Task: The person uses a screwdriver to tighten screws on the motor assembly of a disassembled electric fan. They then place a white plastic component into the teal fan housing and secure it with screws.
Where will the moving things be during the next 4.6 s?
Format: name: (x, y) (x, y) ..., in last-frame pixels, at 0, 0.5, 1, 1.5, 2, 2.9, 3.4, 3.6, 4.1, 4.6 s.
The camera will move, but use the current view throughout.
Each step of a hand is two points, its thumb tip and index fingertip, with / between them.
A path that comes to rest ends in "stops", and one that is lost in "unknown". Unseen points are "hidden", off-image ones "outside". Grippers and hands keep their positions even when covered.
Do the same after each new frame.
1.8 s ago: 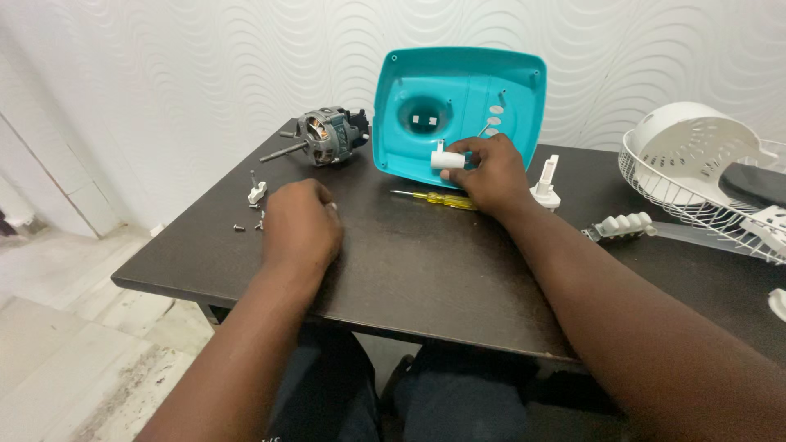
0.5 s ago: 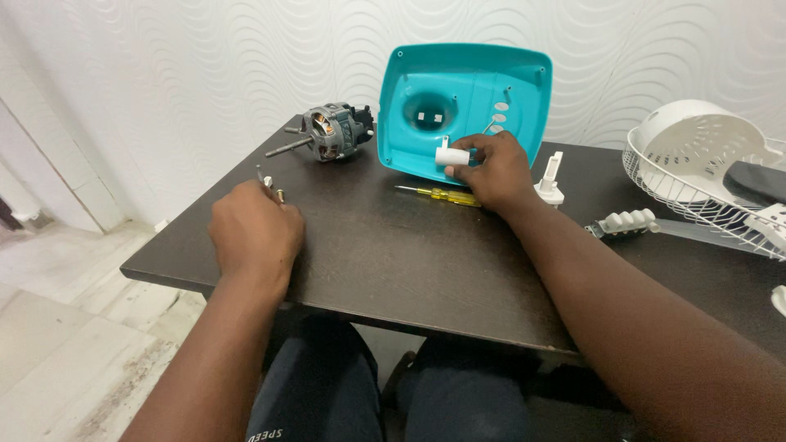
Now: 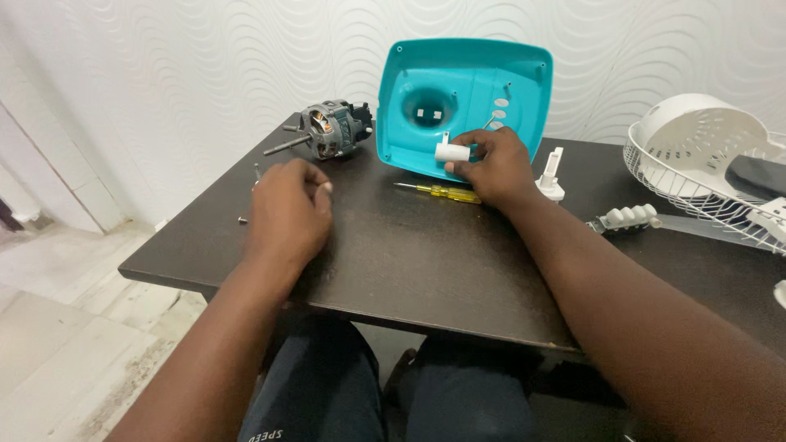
white cylindrical capacitor with wires: (453, 152) (457, 150) (460, 137) (462, 133) (468, 127) stops
left hand: (325, 186)/(319, 184) (448, 107)/(442, 102) (439, 110)/(433, 106) (443, 112)/(441, 111) (445, 118)/(444, 117) (445, 113)/(443, 115) (430, 101)/(436, 106) (443, 112)/(444, 114) (434, 104)/(434, 106) (452, 127)/(448, 127)
right hand: (444, 171)/(454, 146) (451, 168)/(461, 141) (450, 154)/(462, 132) (458, 148)/(460, 124) (462, 135)/(489, 125) (469, 142)/(466, 115) (471, 139)/(468, 115) (473, 138)/(468, 114) (469, 139)/(477, 117) (472, 137)/(477, 115)

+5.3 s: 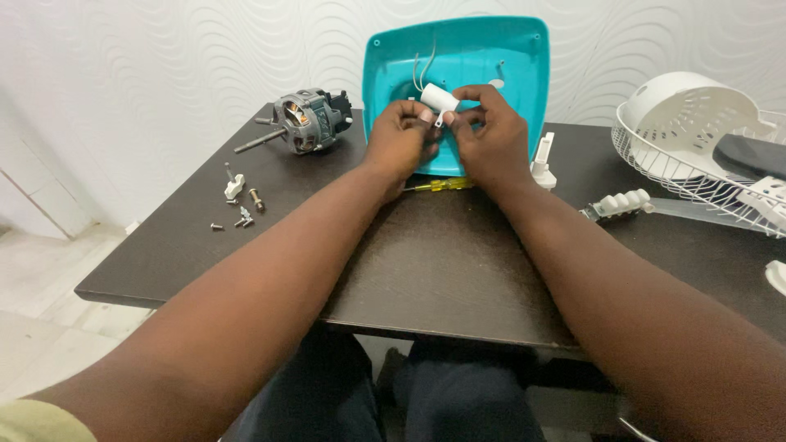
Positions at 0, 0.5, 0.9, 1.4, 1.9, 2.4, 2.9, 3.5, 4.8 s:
left hand: (430, 115)/(428, 114) (424, 114)/(424, 116) (433, 124)/(425, 114) (436, 122)/(433, 112) (438, 124)/(436, 115) (443, 126)/(437, 123) (445, 127)/(440, 129) (444, 125)/(436, 129) (438, 125)/(435, 122)

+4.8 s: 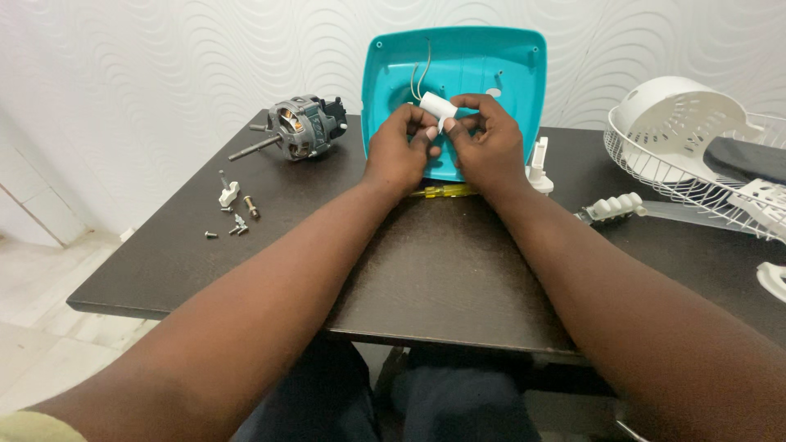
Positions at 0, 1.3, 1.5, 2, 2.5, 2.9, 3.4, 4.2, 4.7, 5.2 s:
white cylindrical capacitor with wires: (438, 107) (435, 108) (435, 109) (438, 106) (437, 106) (427, 116) (427, 120) stops
left hand: (435, 130)/(431, 127) (431, 127)/(433, 128) (431, 131)/(433, 128) (424, 133)/(423, 126) (424, 151)/(419, 146) (432, 150)/(423, 136) (427, 143)/(409, 110) (430, 143)/(403, 124) stops
right hand: (445, 124)/(452, 104) (440, 132)/(450, 101) (442, 132)/(452, 102) (440, 131)/(454, 103) (440, 136)/(462, 110) (441, 134)/(453, 118) (439, 126)/(449, 124) (441, 124)/(455, 128) stops

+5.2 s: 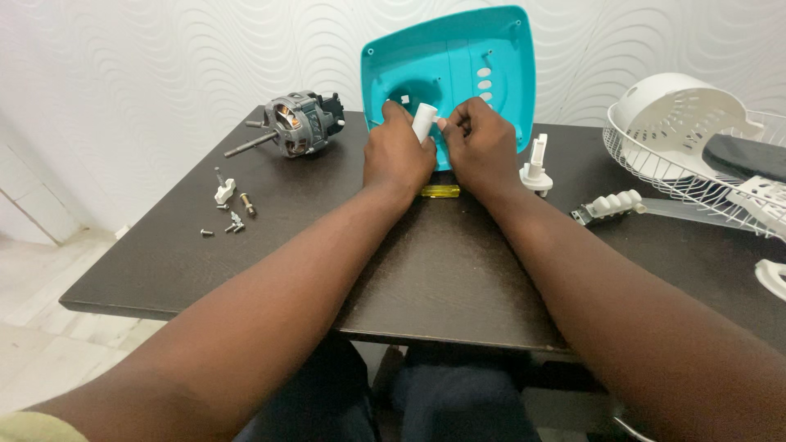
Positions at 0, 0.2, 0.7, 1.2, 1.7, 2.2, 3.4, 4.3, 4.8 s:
white cylindrical capacitor with wires: (424, 120) (424, 120) (423, 122) (422, 121) (420, 120) (406, 115) (405, 117) (404, 116) (401, 111)
teal plastic fan housing: (450, 87) (450, 88) (449, 88) (447, 87) (449, 89) (436, 87) (432, 86) (424, 86) (419, 85)
yellow-handled screwdriver: (435, 192) (435, 192) (435, 192) (435, 192) (433, 195) (437, 153) (476, 121) (467, 132) (462, 137)
small metal screw: hidden hidden hidden hidden (441, 120) (428, 118) (427, 119) (424, 118) (419, 117)
left hand: (429, 141)/(402, 121) (427, 141)/(402, 121) (432, 142)/(406, 126) (429, 141)/(400, 120) (424, 140)/(401, 120) (413, 134)/(393, 119) (414, 134)/(386, 119) (409, 134)/(378, 113) (404, 131)/(383, 110)
right hand: (440, 122)/(454, 124) (443, 122)/(453, 120) (443, 123)/(452, 120) (447, 125)/(452, 120) (422, 189)/(435, 180) (440, 155)/(449, 153) (450, 125)/(460, 124) (445, 132)/(444, 138) (441, 137)/(437, 138)

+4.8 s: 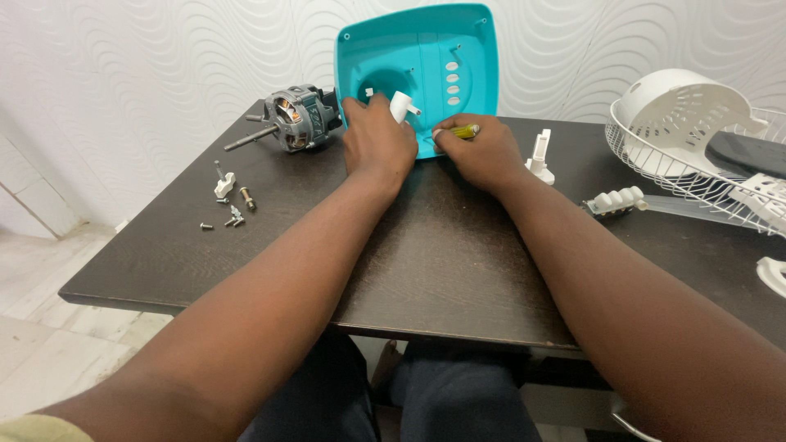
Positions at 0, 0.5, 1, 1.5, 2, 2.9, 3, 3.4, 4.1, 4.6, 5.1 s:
white cylindrical capacitor with wires: (399, 107) (398, 105) (403, 97) (407, 96) (407, 95) (405, 96) (405, 95) (406, 95) (408, 97) stops
yellow-handled screwdriver: (461, 133) (459, 132) (457, 133) (461, 129) (455, 123) (455, 121) (454, 117) (454, 115) (458, 122) (454, 125) (453, 126)
left hand: (403, 127)/(382, 106) (404, 122)/(385, 103) (388, 126)/(395, 83) (391, 120)/(401, 81) (393, 121)/(395, 83) (390, 119)/(387, 97) (389, 119)/(387, 97) (389, 117)/(390, 95) (389, 121)/(392, 98) (395, 116)/(397, 86) (397, 115)/(398, 87)
right hand: (440, 133)/(436, 134) (440, 137)/(440, 135) (438, 137)/(439, 136) (442, 134)/(449, 130) (433, 122)/(447, 109) (431, 117)/(449, 110) (429, 116)/(448, 110) (421, 110)/(453, 110) (435, 113)/(458, 130) (437, 119)/(447, 115) (435, 123)/(447, 122)

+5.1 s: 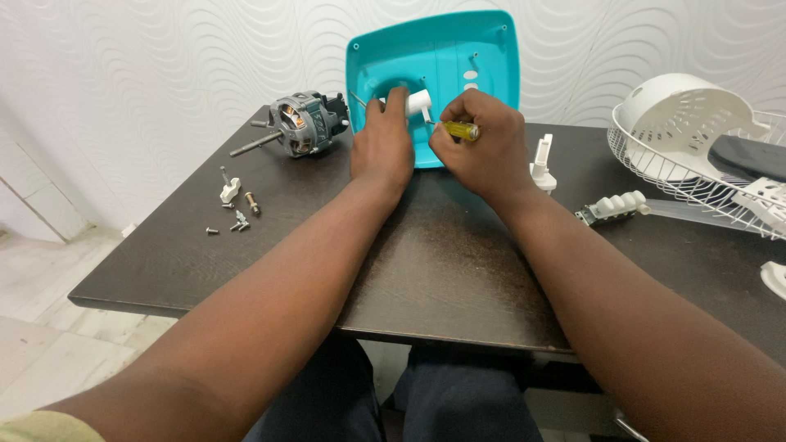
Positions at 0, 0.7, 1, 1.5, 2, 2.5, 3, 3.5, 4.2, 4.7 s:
left hand: (402, 119)/(402, 91) (401, 124)/(406, 86) (401, 127)/(410, 86) (400, 128)/(409, 85) (397, 129)/(405, 87) (397, 128)/(403, 87) (396, 130)/(406, 84) (394, 121)/(386, 102) (401, 122)/(390, 104) (417, 126)/(393, 103)
right hand: (439, 126)/(451, 125) (427, 118)/(442, 116) (435, 115)/(446, 116) (433, 117)/(449, 119) (440, 111)/(465, 135) (434, 109)/(463, 141) (435, 120)/(450, 121) (440, 120)/(455, 123) (437, 132)/(453, 136) (444, 124)/(451, 117)

